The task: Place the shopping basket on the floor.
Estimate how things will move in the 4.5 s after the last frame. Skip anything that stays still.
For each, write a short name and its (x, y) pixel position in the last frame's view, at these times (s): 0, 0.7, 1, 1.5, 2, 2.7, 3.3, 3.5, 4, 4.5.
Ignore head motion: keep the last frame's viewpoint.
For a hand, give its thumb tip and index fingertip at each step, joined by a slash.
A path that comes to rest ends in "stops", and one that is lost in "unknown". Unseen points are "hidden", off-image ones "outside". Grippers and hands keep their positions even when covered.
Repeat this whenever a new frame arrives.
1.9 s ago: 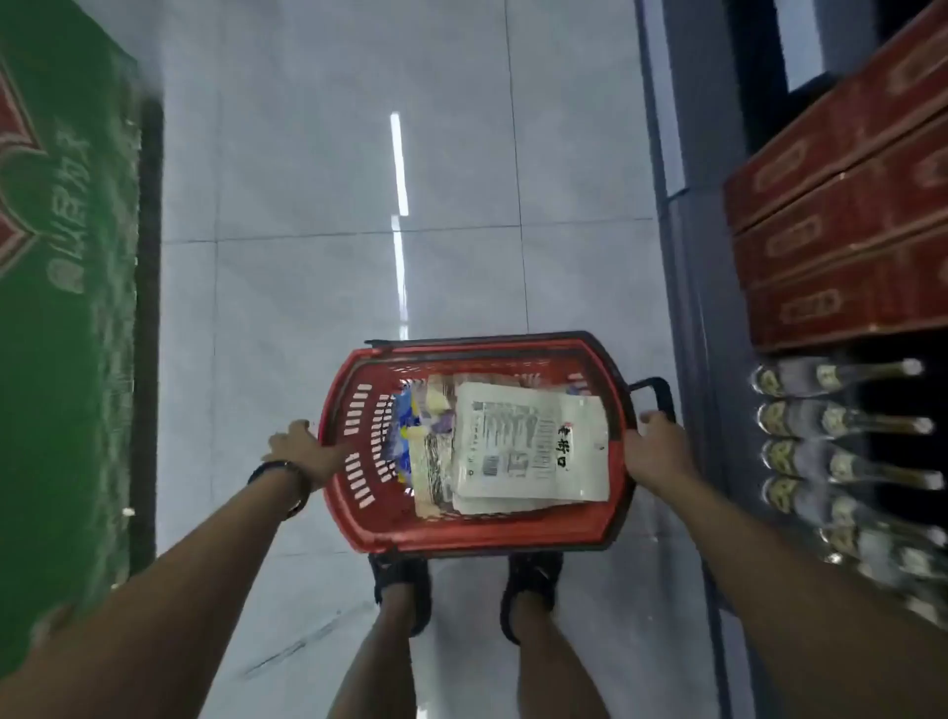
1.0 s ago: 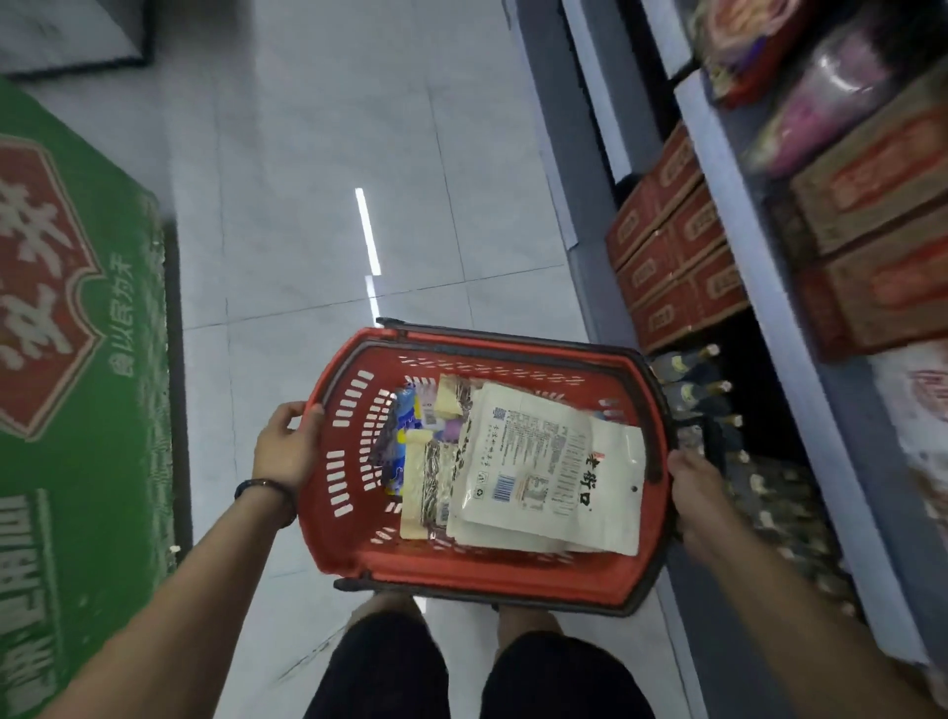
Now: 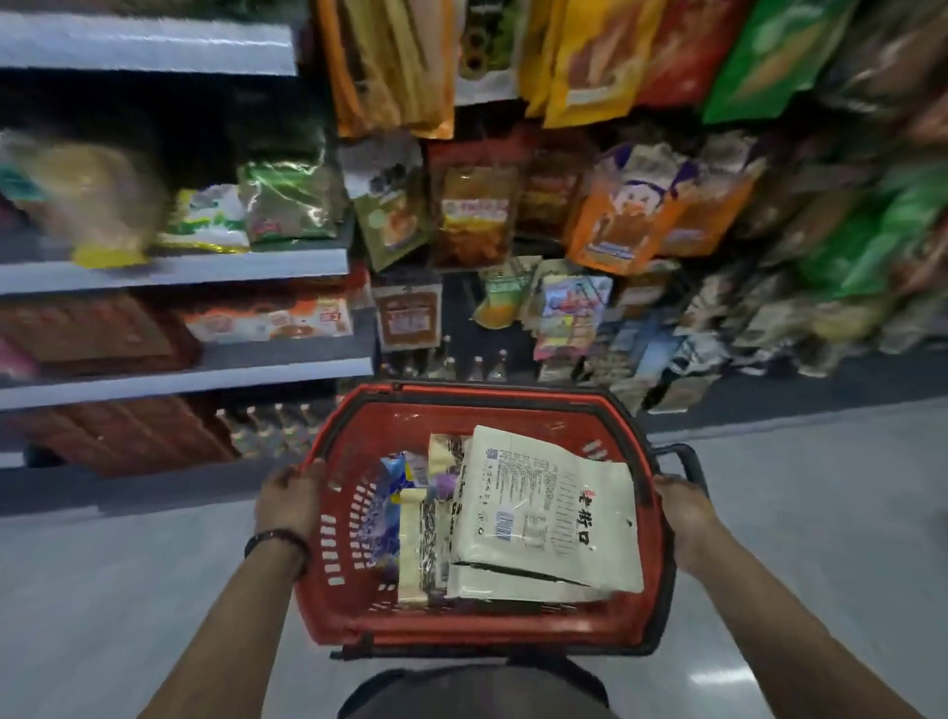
red shopping basket: (486, 519) outside outside outside outside outside outside outside outside outside
white snack bag: (548, 508) outside outside outside outside outside outside outside outside outside
white snack bag: (518, 586) outside outside outside outside outside outside outside outside outside
transparent sunflower seed bag: (449, 452) (908, 439) outside outside outside outside outside outside outside outside
transparent sunflower seed bag: (425, 546) (857, 490) outside outside outside outside outside outside outside outside
left hand: (320, 457)/(321, 478) (805, 393)/(784, 391) (940, 366)/(927, 366) outside outside outside outside outside outside outside
right hand: (649, 485)/(636, 485) outside outside outside outside outside outside outside outside outside

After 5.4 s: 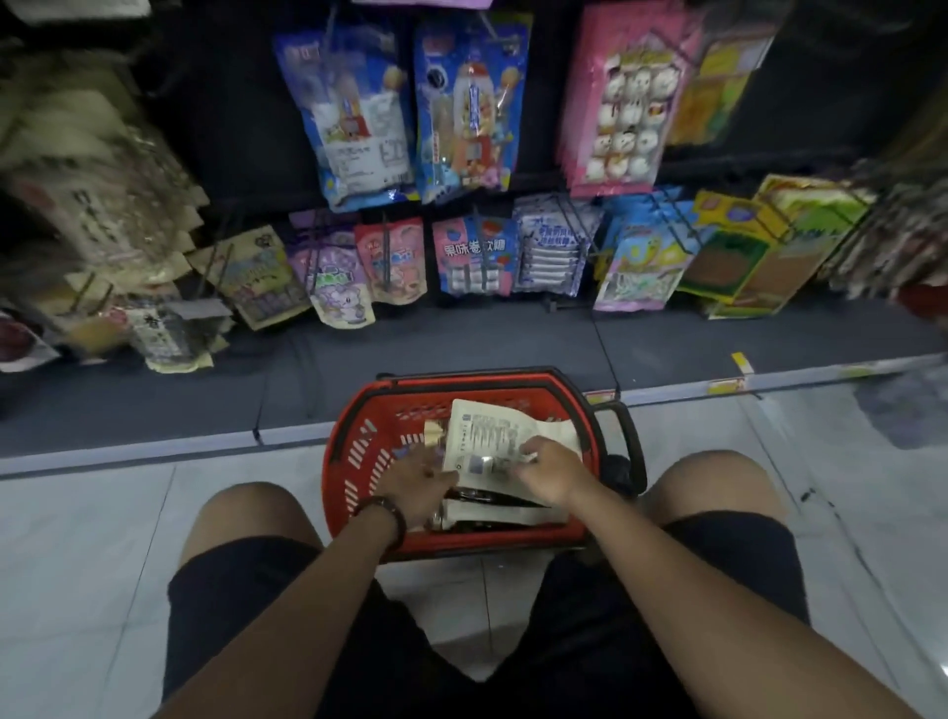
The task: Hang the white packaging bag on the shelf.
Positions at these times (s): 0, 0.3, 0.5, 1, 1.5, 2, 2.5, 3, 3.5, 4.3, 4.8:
white snack bag: (508, 449) (512, 448) (514, 454) (512, 452) (493, 390) (463, 287) (383, 217) (300, 143) (62, 29) outside outside
left hand: (454, 474)/(452, 465) (473, 457)/(462, 451) (480, 445)/(434, 444) (486, 447)/(465, 447) (483, 432)/(462, 423) (468, 301)/(420, 268) (316, 113)/(325, 136) outside/(178, 6) outside outside outside
right hand: (505, 464)/(519, 451) (521, 482)/(519, 466) (512, 473)/(512, 463) (505, 473)/(509, 473) (507, 404)/(513, 407) (476, 299)/(494, 271) (426, 144)/(452, 111) outside/(348, 53) outside outside outside

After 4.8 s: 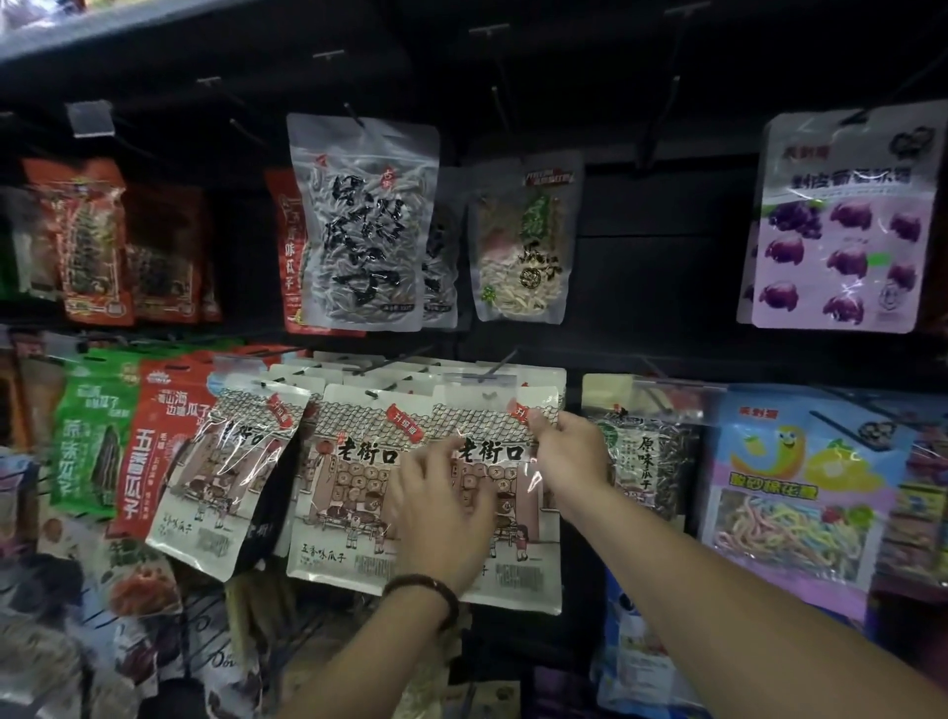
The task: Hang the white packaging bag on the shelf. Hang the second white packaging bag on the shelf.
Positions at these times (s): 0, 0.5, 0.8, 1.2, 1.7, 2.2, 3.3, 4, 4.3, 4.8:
white snack bag: (492, 497) (492, 477) stops
left hand: (492, 474)/(462, 438) (528, 538)/(506, 457) (556, 594)/(535, 537) outside outside outside outside outside outside outside
right hand: (534, 408)/(531, 437) (532, 403)/(537, 425) (572, 503)/(584, 486) outside outside outside outside outside outside outside

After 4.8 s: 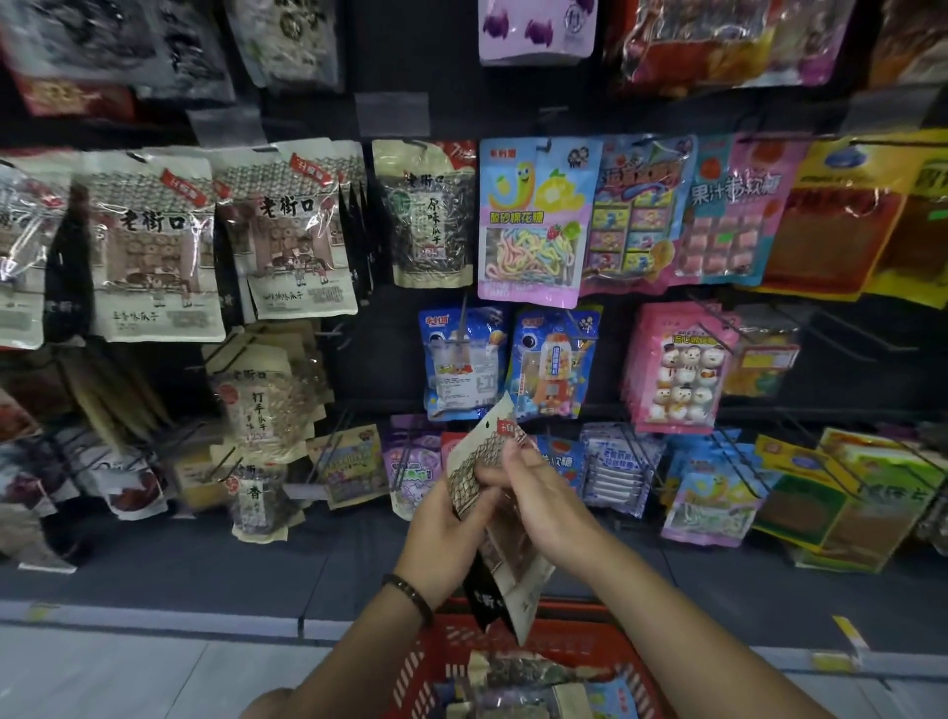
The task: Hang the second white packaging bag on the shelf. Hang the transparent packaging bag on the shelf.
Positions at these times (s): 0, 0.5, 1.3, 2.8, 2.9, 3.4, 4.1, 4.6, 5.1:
white snack bag: (501, 519) (441, 483) (287, 293) (273, 240) (268, 236) (273, 245) stops
transparent sunflower seed bag: (526, 670) (526, 670) (526, 670) (526, 670) (526, 670) (526, 670) (528, 682) (523, 687) (548, 688)
left hand: (489, 481)/(495, 466) (406, 404)/(418, 415) (218, 198)/(191, 207) (332, 274)/(273, 212) (341, 297)/(303, 235) (464, 618)/(461, 597) (503, 670)/(481, 636) (539, 676)/(523, 659) (496, 639)/(476, 624)
right hand: (501, 440)/(477, 470) (483, 395)/(481, 388) (309, 184)/(323, 221) (301, 187)/(328, 186) (324, 230)/(341, 224) (503, 570)/(511, 549) (563, 664)/(566, 697) (552, 654)/(544, 681) (573, 676)/(569, 675)

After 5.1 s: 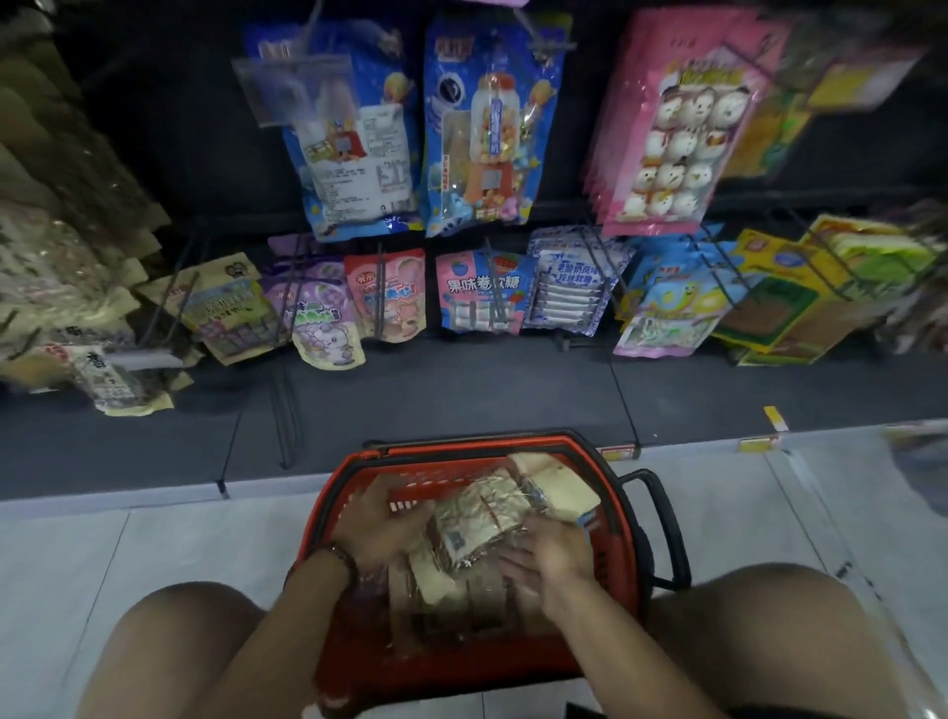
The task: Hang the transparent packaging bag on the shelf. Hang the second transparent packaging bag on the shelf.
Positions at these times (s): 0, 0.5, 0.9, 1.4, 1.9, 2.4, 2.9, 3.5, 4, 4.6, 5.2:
transparent sunflower seed bag: (496, 516) (473, 502) (474, 433) (422, 423) (334, 274) outside outside outside outside outside outside
transparent sunflower seed bag: (467, 608) (467, 608) (467, 608) hidden hidden hidden hidden hidden hidden hidden (483, 580)
left hand: (433, 505)/(411, 485) (467, 530)/(454, 498) (485, 524)/(401, 426) (411, 417)/(382, 378) (128, 59)/(211, 138) outside outside outside outside (277, 99)/(269, 41) (445, 571)/(428, 538)
right hand: (523, 523)/(519, 521) (520, 461)/(535, 483) (492, 413)/(518, 404) (468, 331)/(506, 319) (340, 34)/(374, 144) outside outside outside outside outside (529, 576)/(539, 569)

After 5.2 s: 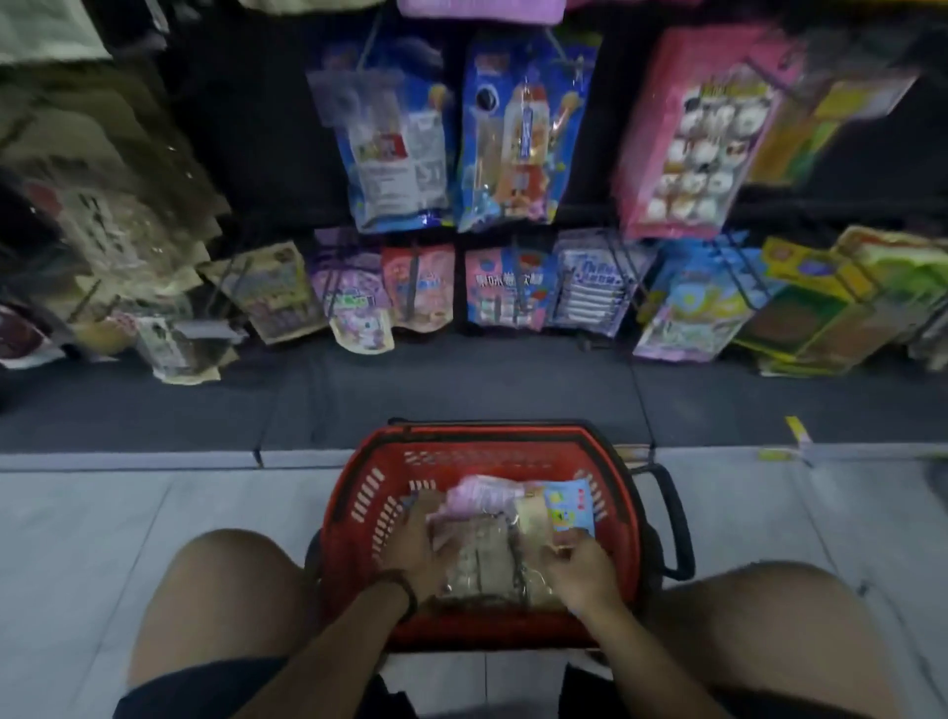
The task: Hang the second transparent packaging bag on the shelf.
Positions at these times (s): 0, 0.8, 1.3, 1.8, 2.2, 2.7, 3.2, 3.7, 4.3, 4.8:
transparent sunflower seed bag: (492, 556) (502, 514) (521, 491) (469, 537) (441, 517) (432, 443) (249, 90) outside outside outside
left hand: (456, 540)/(442, 511) (474, 523)/(458, 509) (490, 571)/(471, 523) (514, 611)/(476, 527) (448, 525)/(423, 482) (366, 368)/(388, 376) outside outside outside outside
right hand: (535, 552)/(545, 548) (564, 507)/(560, 509) (554, 497)/(529, 495) (495, 550)/(486, 531) (506, 491)/(528, 459) (482, 362)/(488, 389) outside outside outside outside

